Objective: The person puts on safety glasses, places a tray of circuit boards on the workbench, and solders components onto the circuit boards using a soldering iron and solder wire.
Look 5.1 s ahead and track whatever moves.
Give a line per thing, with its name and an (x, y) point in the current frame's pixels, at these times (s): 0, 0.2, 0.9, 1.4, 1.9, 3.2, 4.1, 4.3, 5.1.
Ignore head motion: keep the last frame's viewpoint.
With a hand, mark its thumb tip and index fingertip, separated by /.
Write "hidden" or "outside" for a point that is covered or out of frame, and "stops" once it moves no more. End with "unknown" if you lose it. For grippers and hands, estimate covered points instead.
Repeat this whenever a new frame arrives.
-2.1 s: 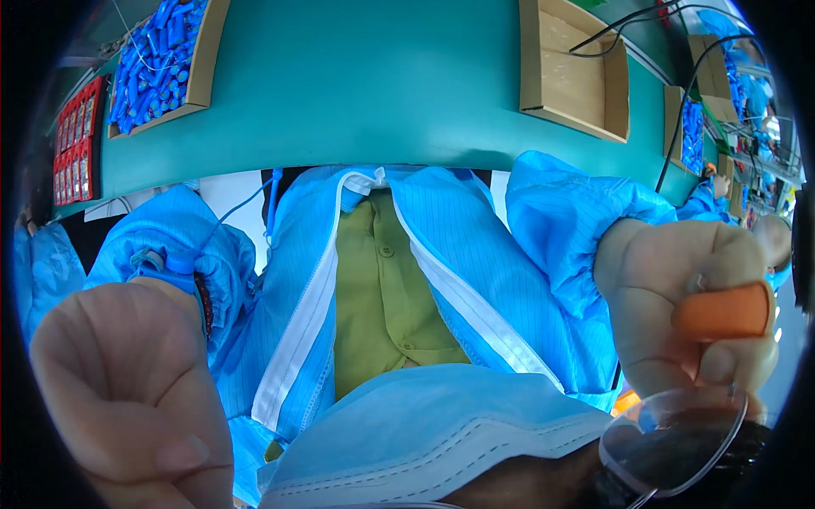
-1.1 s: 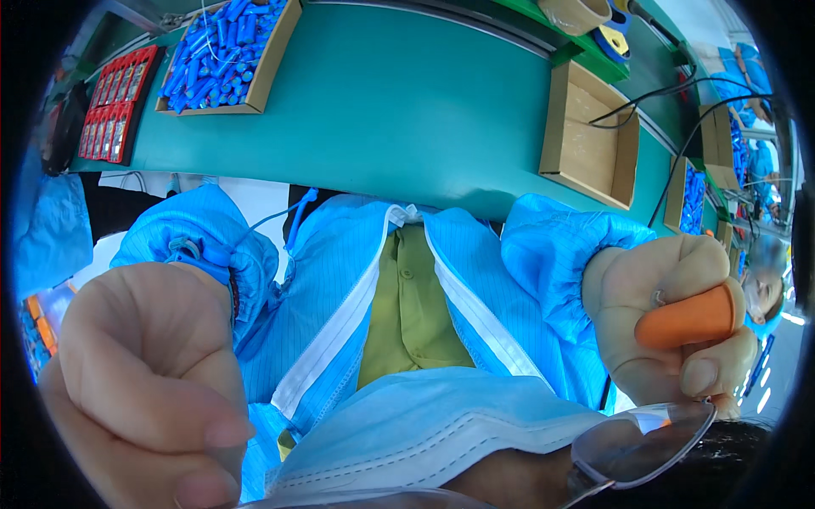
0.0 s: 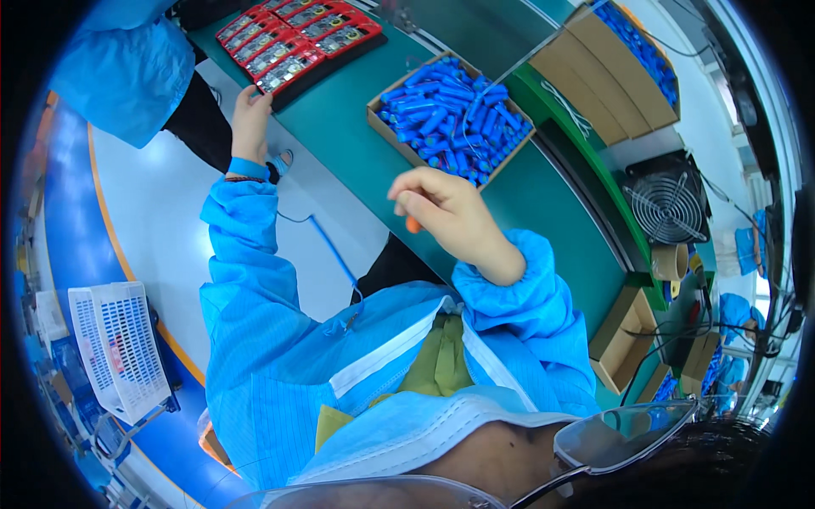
black tray of red-cased circuit boards: (299, 36) (299, 36) (292, 26) (303, 84) (344, 184) (394, 169) (408, 178) (405, 174) (386, 165)
thin silver solder wire: (469, 115) (469, 115) (469, 115) (469, 115) (469, 115) (469, 115) (469, 115) (469, 115) (166, 10)
left hand: (266, 90)/(254, 86) (258, 86)/(248, 83) (233, 71)/(254, 71) (195, 100)/(220, 79) (182, 134)/(219, 119) (281, 242)/(291, 255) (399, 45)/(406, 39) (388, 38)/(392, 32) (184, 19)/(191, 10)
right hand: (401, 196)/(391, 194) (322, 146)/(317, 137) (295, 68)/(298, 70) (354, 149)/(355, 118) (499, 288)/(478, 217) (546, 135)/(547, 129) (526, 120)/(536, 116) (525, 122)/(538, 118) (475, 258)/(485, 215)

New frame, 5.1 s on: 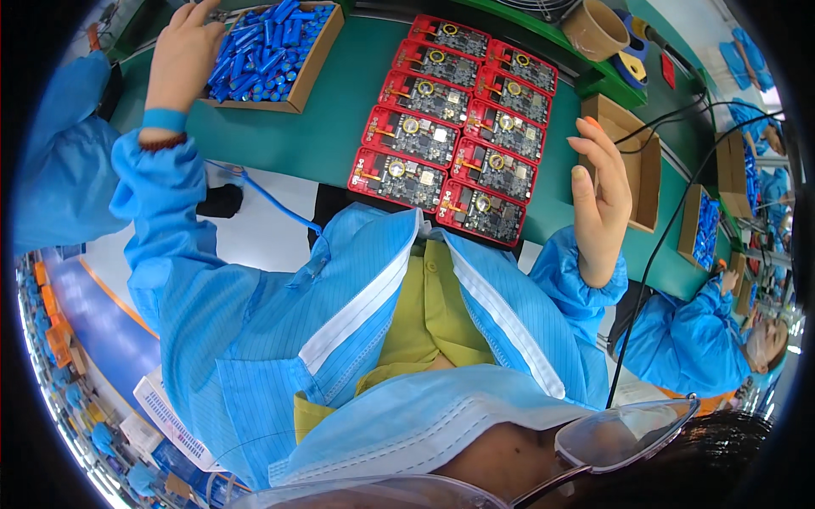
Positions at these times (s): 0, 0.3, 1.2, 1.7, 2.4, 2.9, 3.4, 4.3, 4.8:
thin silver solder wire: (216, 20) (345, 40) (408, 56) (412, 61) (386, 80) (342, 106) (335, 186) (336, 175) (298, 137)
black corded soldering iron: hidden hidden hidden (705, 86) (653, 104) (657, 117) (501, 198) (490, 195) (501, 182)
left hand: (222, 32)/(227, 22) (392, 102)/(405, 92) (396, 73)/(397, 68) (395, 76)/(394, 73) (367, 92)/(369, 88) (333, 117)/(334, 115) (331, 194)/(332, 188) (335, 183)/(335, 175) (295, 149)/(298, 143)
right hand: (572, 168)/(572, 140) (470, 135)/(470, 96) (620, 52)/(613, 49) (694, 49)/(672, 44) (659, 87)/(651, 61) (681, 141)/(666, 113) (495, 218)/(493, 192) (469, 201)/(469, 180) (503, 195)/(494, 169)

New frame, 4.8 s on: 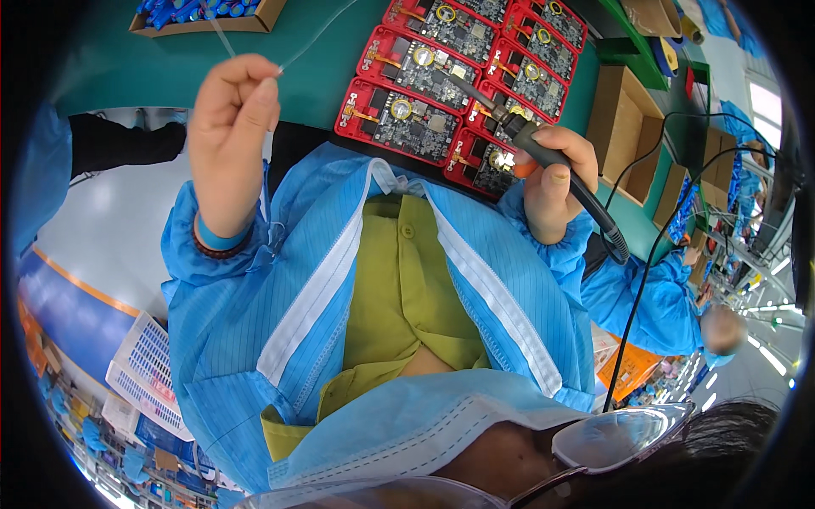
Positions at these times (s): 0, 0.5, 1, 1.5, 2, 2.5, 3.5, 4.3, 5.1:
thin silver solder wire: (281, 69) (383, 68) (235, 188) (189, 51) (337, 112) (330, 117) hidden (337, 44) (223, 407)
black corded soldering iron: (545, 154) (565, 158) (579, 162) (582, 173) (524, 165) (498, 153) (487, 155) (586, 166) (590, 180)
left hand: (266, 85)/(270, 76) (114, 452)/(241, 384) (118, 428)/(122, 414) (292, 94)/(290, 86) (326, 117)/(324, 108) (319, 122)/(318, 113) unknown
right hand: (550, 173)/(533, 133) (580, 185)/(567, 141) (585, 175)/(573, 141) (579, 195)/(578, 150) (520, 188)/(513, 151) (473, 168)/(475, 136) (459, 171)/(462, 136) (600, 199)/(590, 147) (597, 199)/(593, 157)

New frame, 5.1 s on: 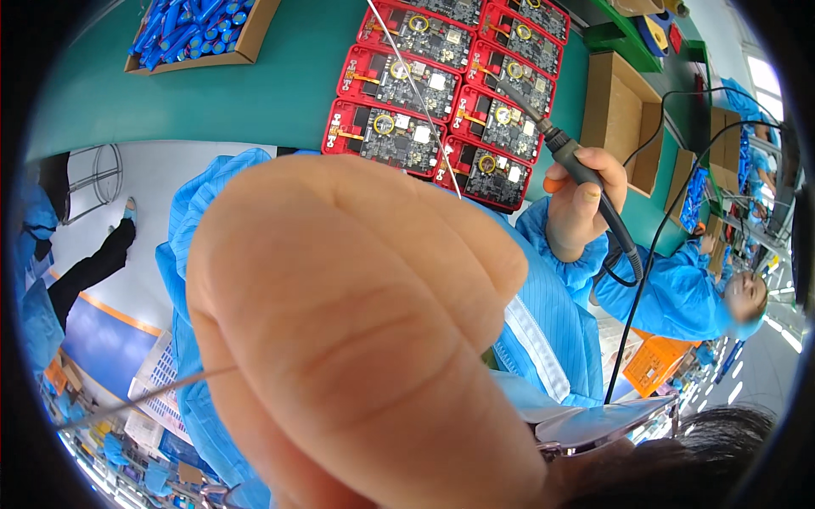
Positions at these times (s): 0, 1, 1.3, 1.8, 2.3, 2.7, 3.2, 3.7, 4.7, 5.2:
thin silver solder wire: (210, 373) (345, 80) (350, 77) (354, 75) (359, 75) (238, 53) (203, 167) (202, 53) (354, 20) (372, 19)
black corded soldering iron: (581, 172) (498, 107) (488, 105) (483, 102) (480, 107) (550, 119) (586, 145) (596, 121) (500, 51) (496, 50)
left hand: outside (333, 84)/(331, 76) (339, 81)/(338, 72) (342, 78)/(343, 68) (349, 79)/(348, 70) (312, 72)/(308, 68) (268, 469)/(229, 503) (189, 480)/(48, 362) unknown
right hand: (588, 190)/(582, 148) (483, 118)/(478, 94) (470, 116)/(468, 93) (464, 117)/(462, 90) (462, 121)/(460, 94) (553, 140)/(539, 102) (587, 170)/(579, 125) (601, 132)/(587, 96) (481, 58)/(478, 38) (476, 55)/(475, 37)

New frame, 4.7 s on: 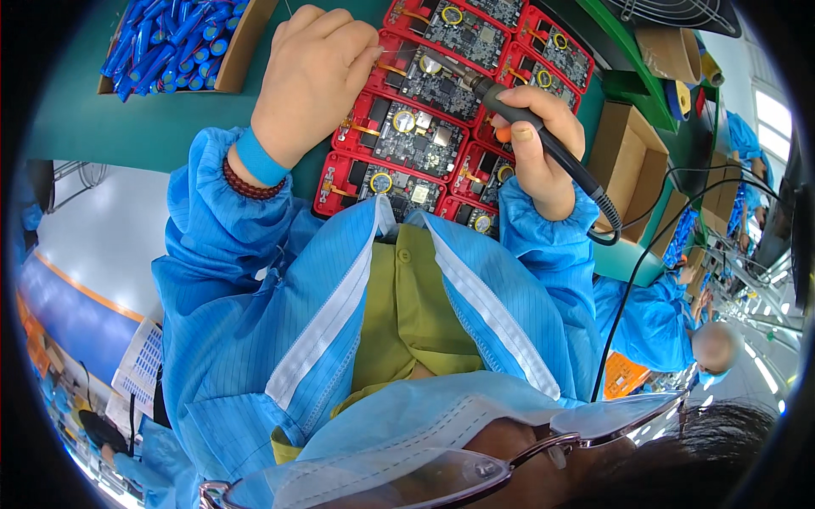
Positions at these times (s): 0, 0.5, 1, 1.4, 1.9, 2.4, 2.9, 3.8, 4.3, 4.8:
thin silver solder wire: (372, 71) (389, 50) (393, 52) (403, 14) outside outside (420, 0) outside hidden hidden
black corded soldering iron: (525, 118) (520, 112) (518, 115) (579, 91) (550, 64) (534, 60) (536, 60) (577, 39) (563, 33) (554, 32)
right hand: (503, 125)/(504, 97) (498, 115)/(500, 91) (496, 121)/(497, 95) (582, 97)/(572, 66) (531, 55)/(524, 38) (512, 51)/(507, 35) (517, 53)/(511, 37) (555, 20)/(545, 3) (539, 11)/outside (531, 12)/outside

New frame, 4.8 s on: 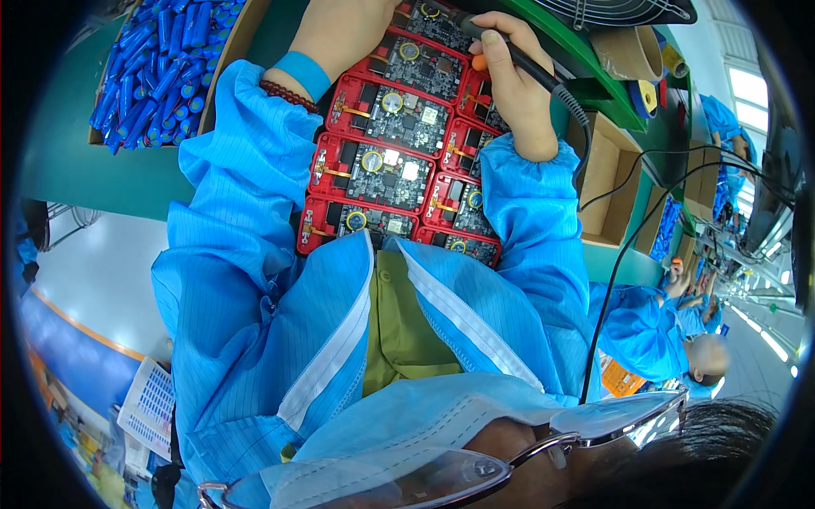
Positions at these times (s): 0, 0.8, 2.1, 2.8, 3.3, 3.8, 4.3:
thin silver solder wire: hidden hidden (461, 54) (468, 37) (475, 41) stops
black corded soldering iron: (512, 52) (534, 76) (586, 133) (577, 125) stops
left hand: outside (395, 3)/(388, 0) (453, 44)/(449, 37) (455, 27)/(452, 20) (467, 32)/(460, 32) stops
right hand: (488, 35)/(477, 19) (503, 61)/(497, 40) (566, 108)/(569, 95) (558, 92)/(561, 80) stops

